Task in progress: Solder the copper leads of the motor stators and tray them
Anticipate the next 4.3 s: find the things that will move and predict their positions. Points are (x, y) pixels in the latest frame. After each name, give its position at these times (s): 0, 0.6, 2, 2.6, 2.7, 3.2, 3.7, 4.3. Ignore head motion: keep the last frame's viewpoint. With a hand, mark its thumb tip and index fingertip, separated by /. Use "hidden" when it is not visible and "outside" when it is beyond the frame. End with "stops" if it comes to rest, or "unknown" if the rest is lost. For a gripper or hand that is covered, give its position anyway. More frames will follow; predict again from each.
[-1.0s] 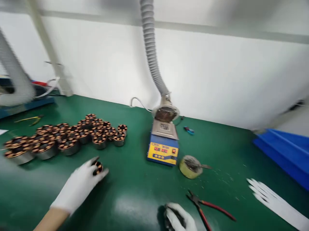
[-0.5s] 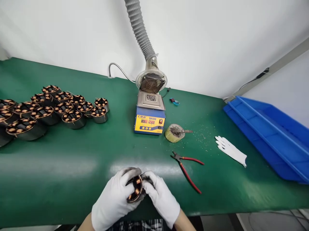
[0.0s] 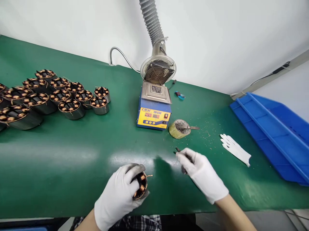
copper-wound motor stator: (138, 184) (147, 185) (152, 173) (144, 181) (142, 184) (135, 183) (136, 185) (136, 187)
left hand: (144, 183)/(143, 180) (150, 200)/(149, 165) (141, 197)/(145, 158) (143, 157)/(139, 156) (129, 149)/(127, 151) (122, 150)/(125, 148) (127, 151)/(127, 146) (137, 169)/(133, 153)
right hand: (174, 153)/(180, 164) (159, 187)/(138, 175) (163, 161)/(139, 162) (149, 174)/(135, 169) (139, 189)/(137, 164) (123, 194)/(142, 163) (127, 196)/(142, 161) (126, 195)/(143, 160)

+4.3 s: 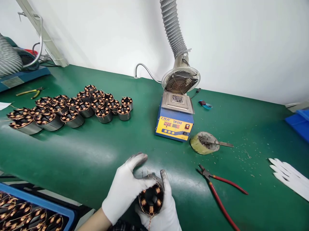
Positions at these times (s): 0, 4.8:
copper-wound motor stator: (151, 198) (200, 82)
right hand: (140, 203)/(159, 170) (200, 71)/(204, 74)

